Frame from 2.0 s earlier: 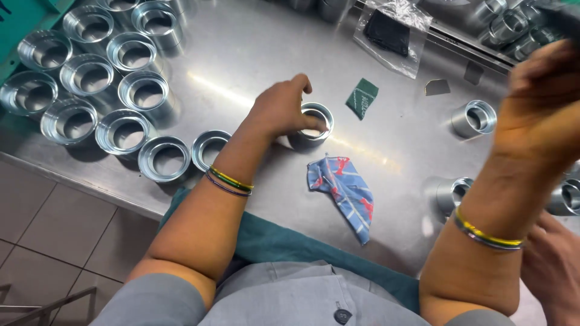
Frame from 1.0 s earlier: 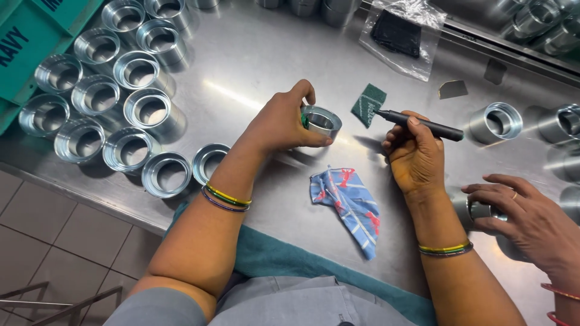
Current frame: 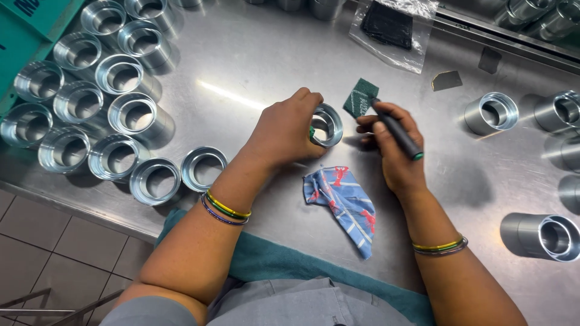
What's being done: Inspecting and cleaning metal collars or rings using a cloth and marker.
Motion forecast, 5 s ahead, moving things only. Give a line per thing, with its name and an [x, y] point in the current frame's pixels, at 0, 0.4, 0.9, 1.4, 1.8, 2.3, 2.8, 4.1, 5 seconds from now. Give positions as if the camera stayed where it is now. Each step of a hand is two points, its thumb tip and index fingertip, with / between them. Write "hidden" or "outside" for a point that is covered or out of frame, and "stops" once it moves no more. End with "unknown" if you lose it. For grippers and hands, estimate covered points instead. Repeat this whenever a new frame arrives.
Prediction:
shiny metal collar: [324, 126] [325, 130] [328, 133] [333, 132] [334, 133] [332, 134] [337, 137] [318, 120] [328, 118]
black marker pen: [397, 129] [368, 129] [368, 131] [358, 131] [359, 132] [353, 134] [357, 134] [412, 116] [371, 123]
green marker cap: [313, 132] [329, 130] [325, 133] [338, 136] [338, 135] hidden hidden [355, 142] [355, 142]
left hand: [324, 149]/[319, 101] [314, 144]/[310, 110] [315, 126]/[311, 120] [320, 133]/[321, 124] [323, 126]/[319, 122] [320, 140]/[312, 134] [324, 134]/[312, 127] [320, 147]/[320, 134] [323, 134]/[327, 88]
right hand: [379, 125]/[380, 105] [343, 138]/[354, 111] [343, 140]/[355, 112] [329, 164]/[345, 116] [327, 165]/[343, 119] [326, 168]/[337, 124] [332, 167]/[342, 125] [387, 112]/[392, 98] [349, 127]/[352, 118]

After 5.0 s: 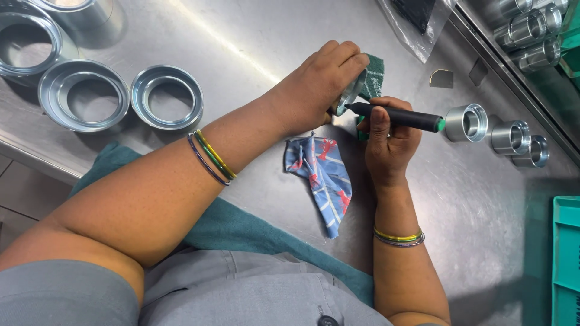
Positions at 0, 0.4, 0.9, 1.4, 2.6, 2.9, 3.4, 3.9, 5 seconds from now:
shiny metal collar: [349, 93] [349, 95] [344, 100] [344, 100] [351, 60] [330, 78] [339, 78] [346, 91] [347, 88]
black marker pen: [396, 116] [404, 115] [389, 111] [416, 111] [427, 116] [406, 119] [422, 121] [416, 122] [426, 123]
left hand: [332, 109]/[367, 60] [337, 97]/[368, 65] [333, 131]/[354, 52] [336, 134]/[359, 65] [358, 62]/[330, 69] [327, 110]/[312, 91] [346, 105]/[332, 95] [346, 118]/[333, 108] [344, 117]/[329, 103]
right hand: [376, 112]/[373, 103] [387, 105]/[380, 105] [371, 103]/[377, 91] [404, 103]/[415, 87] [410, 102]/[420, 95] [394, 109]/[394, 98] [403, 107]/[403, 97] [388, 107]/[393, 98] [404, 105]/[404, 97]

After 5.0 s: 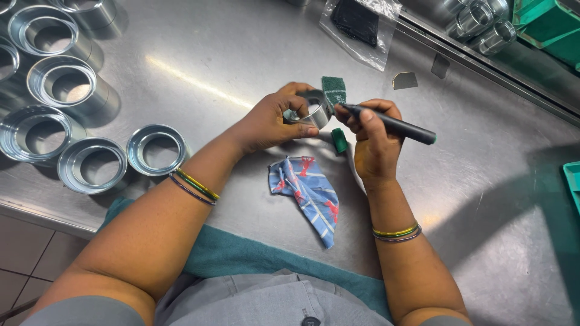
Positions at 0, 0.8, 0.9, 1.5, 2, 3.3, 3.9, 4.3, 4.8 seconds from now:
shiny metal collar: [313, 110] [281, 87] [281, 87] [281, 87] [281, 87] hidden hidden hidden hidden
black marker pen: [388, 123] [368, 126] [389, 130] [398, 122] [402, 107] [242, 72] [267, 64] stops
green marker cap: [339, 140] [331, 107] [322, 92] [319, 104] [326, 122] hidden hidden [243, 88] [243, 88]
shiny metal collar: [156, 150] [156, 150] [156, 150] [156, 150] [156, 150] [156, 150] [270, 110] [323, 114] [330, 121]
left hand: [316, 135]/[301, 125] [330, 112]/[334, 109] [307, 78]/[317, 94] [327, 110]/[316, 105] [330, 137]/[322, 121] [230, 105]/[211, 86] [264, 96]/[266, 104] [314, 136]/[320, 108] [316, 144]/[332, 112]
right hand: [364, 112]/[364, 105] [333, 122]/[361, 93] [363, 116]/[377, 90] [367, 112]/[365, 103] [356, 108]/[352, 113] [405, 165]/[416, 164] [293, 142]/[293, 144] [354, 109]/[314, 121] [352, 112]/[333, 108]

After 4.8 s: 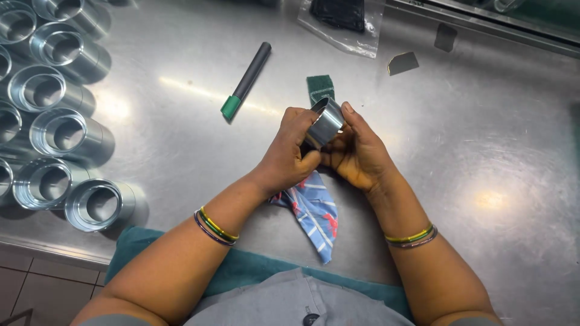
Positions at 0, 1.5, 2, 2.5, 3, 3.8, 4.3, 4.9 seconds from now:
shiny metal collar: [324, 123] [284, 113] [284, 115] [357, 121] [472, 127] stops
shiny metal collar: outside outside outside outside outside outside [138, 17] [219, 103]
shiny metal collar: hidden hidden hidden hidden outside outside outside [180, 74]
shiny metal collar: hidden hidden hidden outside outside outside [39, 1] [129, 86]
shiny metal collar: [13, 22] [13, 22] [13, 22] [13, 22] [13, 22] [19, 18] [36, 39] [111, 115]
shiny metal collar: [57, 44] [57, 44] [57, 44] [57, 44] [61, 43] [67, 41] [100, 83] [146, 142]
left hand: [312, 151]/[322, 115] [259, 86]/[296, 93] [254, 87]/[308, 95] [283, 93]/[269, 90] outside outside [125, 14]/outside [207, 96]/[176, 64]
right hand: [342, 112]/[325, 109] [298, 147]/[310, 92] [338, 123]/[344, 103] [345, 135]/[367, 134] [350, 102]/[367, 84] [340, 117]/[356, 101] [339, 117]/[353, 99] [318, 127]/[323, 106]

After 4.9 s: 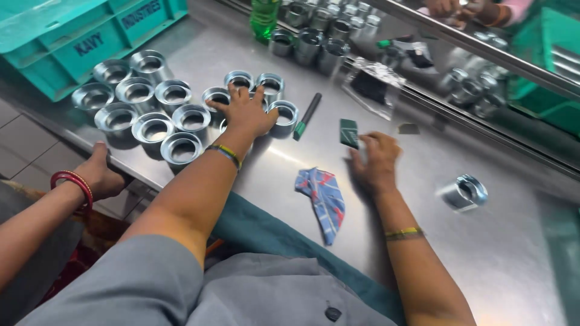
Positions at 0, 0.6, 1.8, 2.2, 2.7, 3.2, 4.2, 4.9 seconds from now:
green scouring pad: [349, 133] [378, 122] [417, 90] stops
shiny metal collar: [283, 118] [290, 155] [349, 112] [351, 115] [352, 115] [348, 117] [335, 120] [403, 166]
shiny metal collar: [269, 88] [281, 120] [286, 92] [286, 92] [286, 92] [286, 92] [286, 92] [291, 92]
shiny metal collar: [238, 84] [247, 118] [259, 85] stops
shiny metal collar: [216, 101] [222, 137] [234, 103] stops
shiny metal collar: hidden [258, 143] [264, 112] stops
shiny metal collar: [227, 128] [233, 166] [244, 139] stops
left hand: [276, 111]/[260, 86] [292, 155]/[282, 124] [341, 137]/[348, 110] [340, 144]/[354, 121] [343, 147]/[357, 114] [343, 146]/[355, 114] [323, 105]/[350, 108] [338, 119]/[322, 101]
right hand: [352, 153]/[360, 137] [352, 132]/[354, 120] [356, 131]/[378, 104] [372, 103]/[349, 110] [373, 103]/[348, 110] [364, 109]/[356, 105] [347, 126]/[358, 93] [391, 186]/[401, 178]

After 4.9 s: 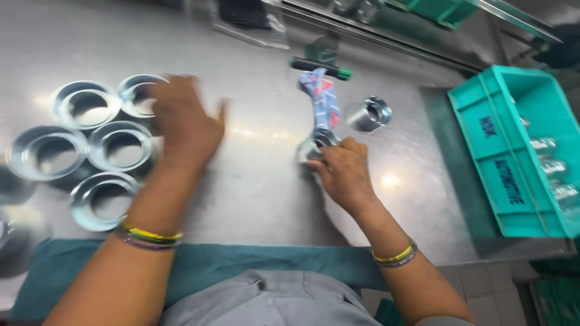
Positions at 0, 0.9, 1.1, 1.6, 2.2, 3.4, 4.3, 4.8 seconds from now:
shiny metal collar: [320, 146] [389, 157] stops
shiny metal collar: [143, 96] [243, 118] [248, 114] [245, 112] [248, 109] [221, 120] [393, 126] [393, 112]
shiny metal collar: [85, 105] [85, 105] [85, 105] [85, 105] [85, 105] [85, 105] [161, 101] [232, 93]
left hand: [226, 103]/[195, 81] [249, 141]/[250, 109] [247, 141]/[250, 104] [249, 137]/[246, 97] [249, 139]/[252, 99] [199, 97]/[238, 97] [212, 124]/[190, 106] [246, 131]/[241, 98]
right hand: [310, 165]/[317, 153] [265, 95]/[242, 107] [268, 92]/[245, 96] [247, 110]/[249, 82] [266, 93]/[246, 93] [260, 121]/[252, 105] [371, 134]/[390, 115] [227, 116]/[246, 77]

